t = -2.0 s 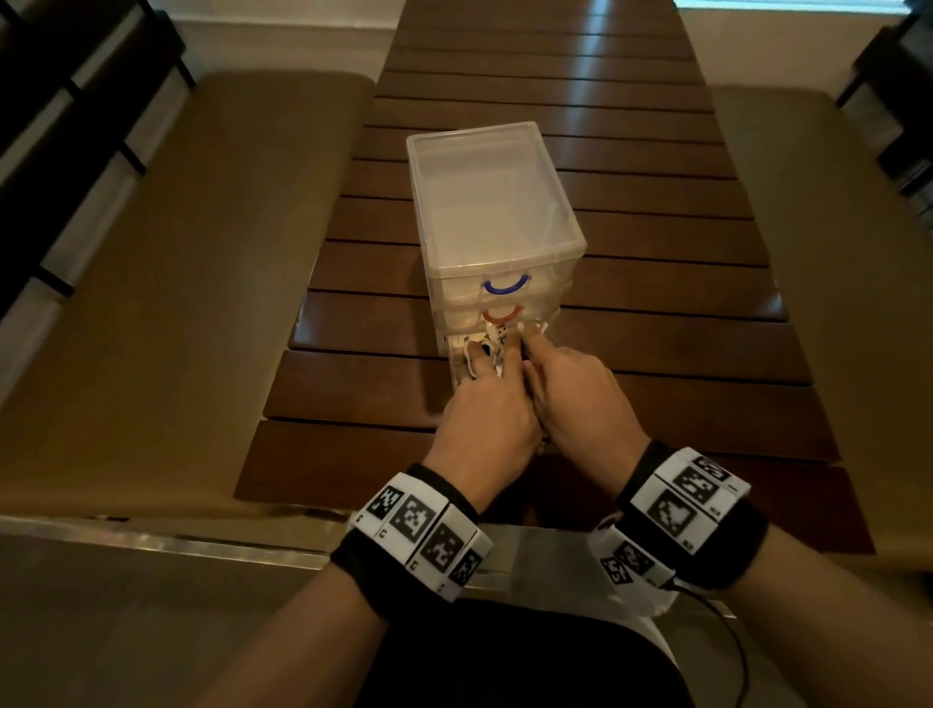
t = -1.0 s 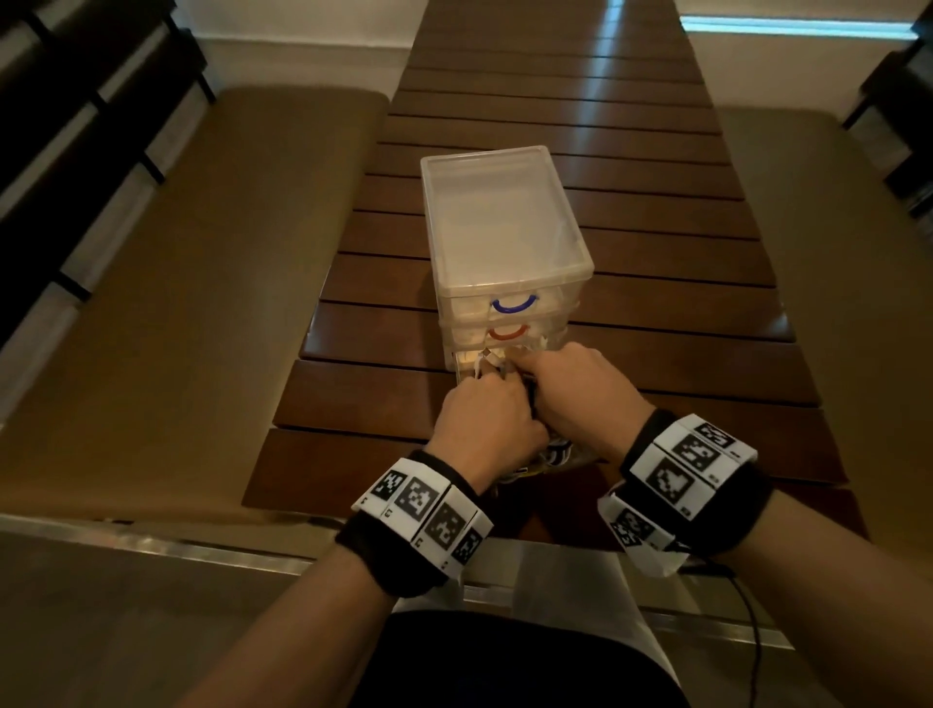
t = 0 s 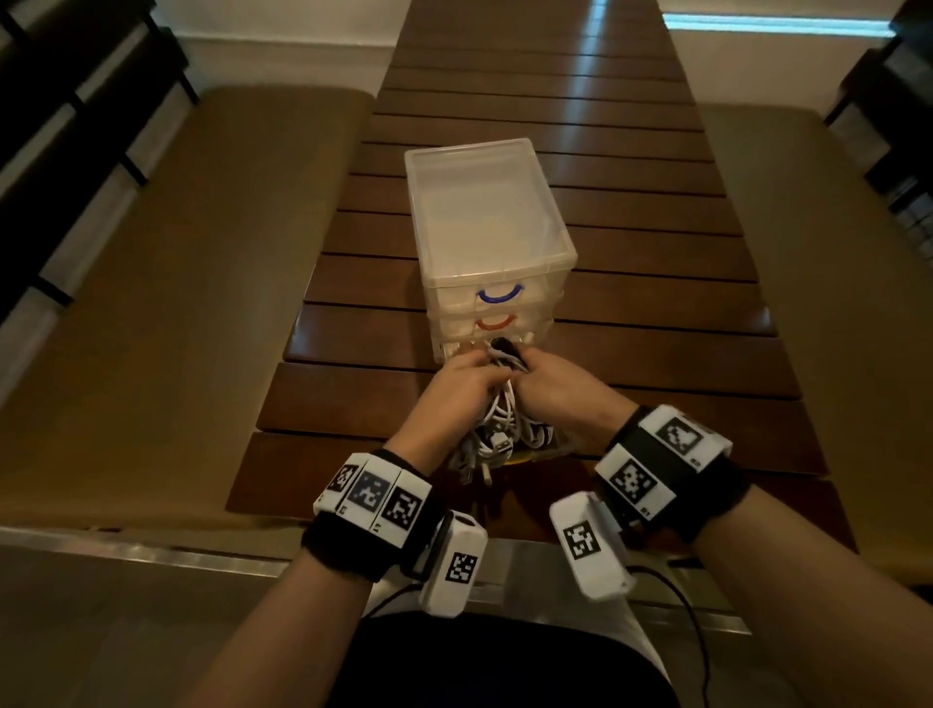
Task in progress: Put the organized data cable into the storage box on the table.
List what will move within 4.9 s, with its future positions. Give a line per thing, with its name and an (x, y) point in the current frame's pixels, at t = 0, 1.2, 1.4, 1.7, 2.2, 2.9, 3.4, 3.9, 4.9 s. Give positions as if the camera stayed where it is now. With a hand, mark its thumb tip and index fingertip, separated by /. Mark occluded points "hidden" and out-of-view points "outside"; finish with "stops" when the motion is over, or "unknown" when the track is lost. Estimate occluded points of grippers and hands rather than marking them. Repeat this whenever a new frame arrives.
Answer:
translucent plastic drawer storage box: (490, 245) (490, 245) (490, 245) (490, 245) (490, 245) (490, 245) (490, 245) (524, 198) (528, 210)
bunch of coiled white data cables: (503, 406) (494, 366) (496, 360) (493, 353) (491, 347) (496, 357) (503, 351) stops
clear drawer with yellow handle: (510, 419) (497, 386) (500, 382) (499, 374) (501, 372) (507, 371) (509, 364) (507, 370) (513, 365)
left hand: (508, 372)/(528, 362) (513, 421)/(483, 339) (496, 419)/(485, 340) (505, 399)/(486, 321) (496, 401)/(489, 334) (460, 373)/(491, 330) (540, 303)/(556, 197) (505, 280)/(546, 192) (506, 274)/(543, 191)
right hand: (501, 370)/(488, 353) (497, 334)/(489, 322) (477, 339)/(503, 313) (493, 344)/(523, 310) (501, 335)/(531, 313) (481, 387)/(503, 330) (479, 393)/(467, 337) (455, 410)/(456, 380) (486, 379)/(511, 335)

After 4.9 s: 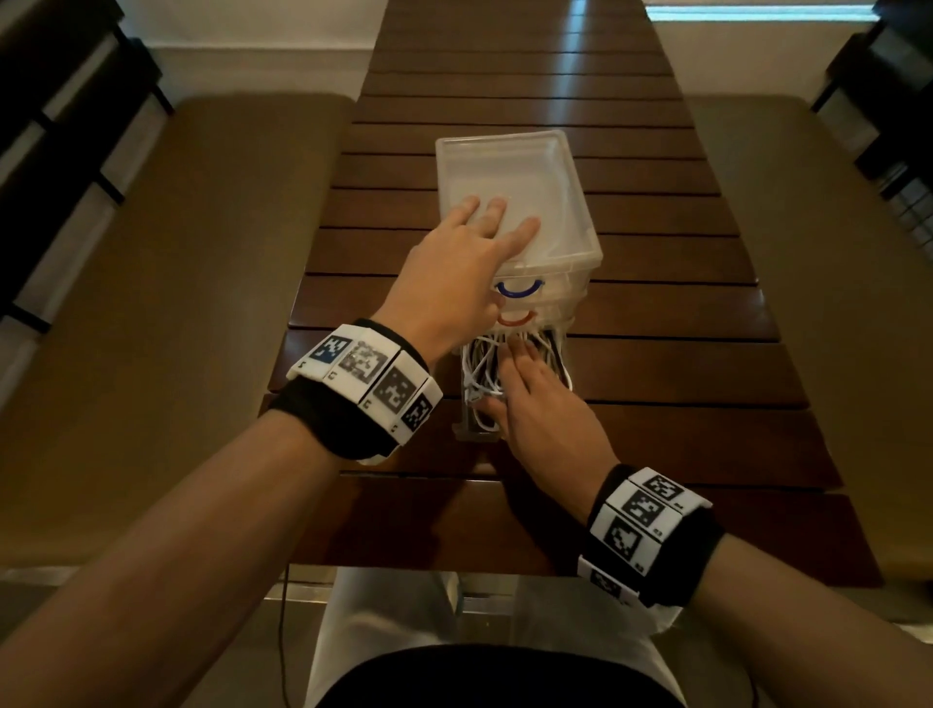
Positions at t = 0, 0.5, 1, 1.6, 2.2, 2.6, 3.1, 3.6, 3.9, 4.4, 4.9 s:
translucent plastic drawer storage box: (519, 236) (518, 237) (519, 239) (518, 239) (518, 242) (517, 243) (509, 242) (508, 243) (506, 246) (516, 255) (517, 255)
bunch of coiled white data cables: (496, 372) (495, 370) (494, 368) (500, 363) (500, 357) (498, 353) (493, 355) (497, 361) (497, 355) (504, 361) hidden
clear drawer with yellow handle: (510, 388) (508, 388) (507, 385) (502, 381) (505, 377) (499, 373) (493, 372) (496, 375) (496, 369) (509, 365) (494, 365)
left hand: (498, 295)/(533, 207) (500, 293)/(531, 205) (498, 284)/(534, 201) (448, 297)/(405, 233) (480, 364)/(455, 310) (449, 391)/(444, 320) (495, 386)/(452, 311) (492, 389)/(457, 312) (479, 377)/(447, 308) (481, 376)/(456, 324) (486, 370)/(460, 324)
right hand: (483, 405)/(507, 356) (496, 409)/(498, 375) (477, 418)/(491, 359) (551, 339)/(587, 303) (497, 361)/(540, 315) (485, 374)/(543, 313) (490, 386)/(541, 319) (506, 412)/(543, 300) (507, 396)/(548, 305) (510, 369)/(556, 313) (487, 347)/(565, 297)

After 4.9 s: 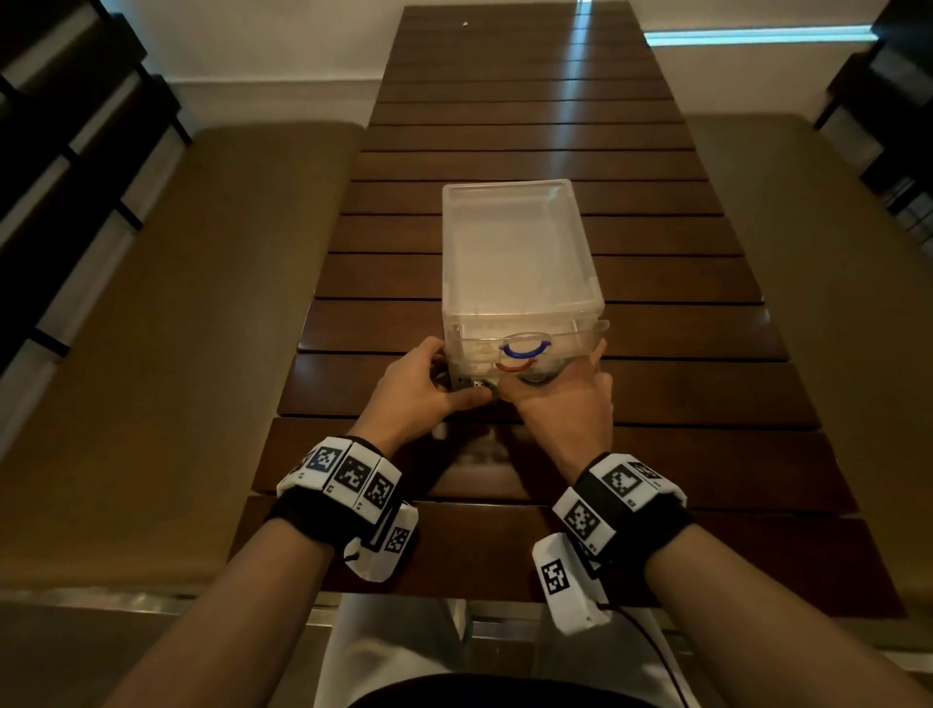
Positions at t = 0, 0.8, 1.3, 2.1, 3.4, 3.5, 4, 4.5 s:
left hand: (491, 393)/(465, 347) (510, 377)/(470, 340) (486, 399)/(465, 349) (485, 380)/(469, 348) (468, 402)/(461, 360) (466, 403)/(461, 359) (470, 397)/(466, 350) (479, 400)/(461, 355)
right hand: (492, 371)/(569, 320) (531, 386)/(569, 340) (529, 408)/(562, 356) (532, 408)/(560, 359) (524, 406)/(549, 350) (510, 415)/(544, 348) (525, 398)/(550, 353) (516, 401)/(546, 352)

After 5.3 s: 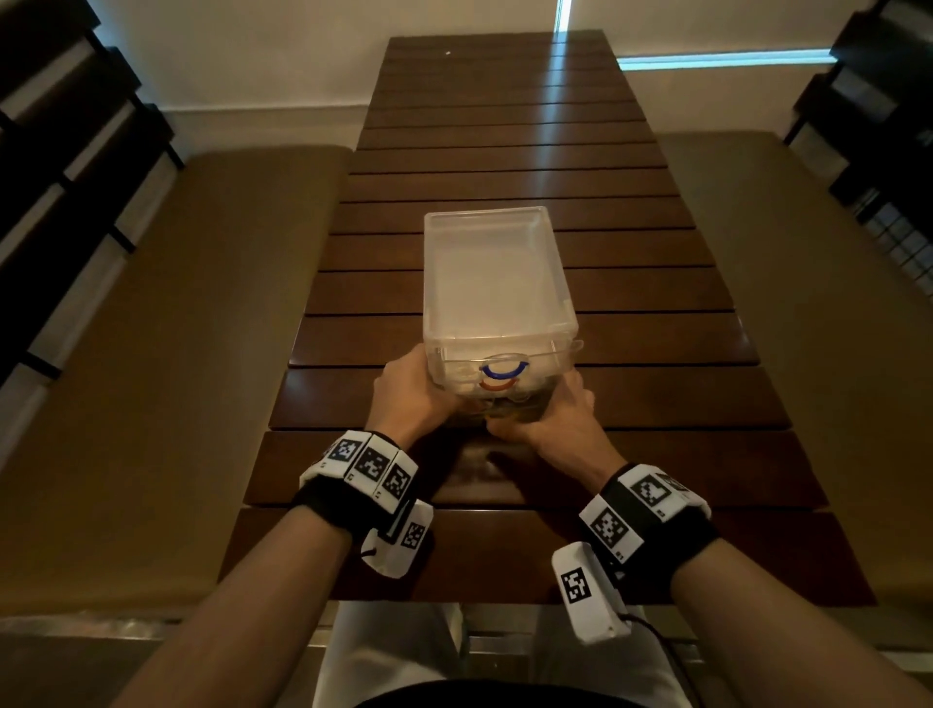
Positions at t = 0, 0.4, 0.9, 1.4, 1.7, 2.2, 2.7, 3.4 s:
translucent plastic drawer storage box: (497, 305) (493, 308) (495, 291) (497, 285) (492, 287) (492, 295) (490, 287) (492, 278)
clear drawer with yellow handle: (499, 406) (500, 410) (485, 391) (493, 388) (488, 387) (481, 394) (486, 384) (489, 374)
left hand: (491, 390)/(458, 359) (486, 417)/(469, 371) (462, 370)/(445, 349) (462, 385)/(454, 353) (458, 386)/(454, 356) (453, 395)/(441, 362) (485, 358)/(449, 315) (439, 285)/(450, 290)
right hand: (490, 421)/(528, 357) (484, 418)/(532, 359) (482, 377)/(533, 340) (492, 385)/(539, 327) (485, 389)/(522, 333) (482, 387)/(522, 351) (478, 364)/(540, 303) (547, 306)/(539, 307)

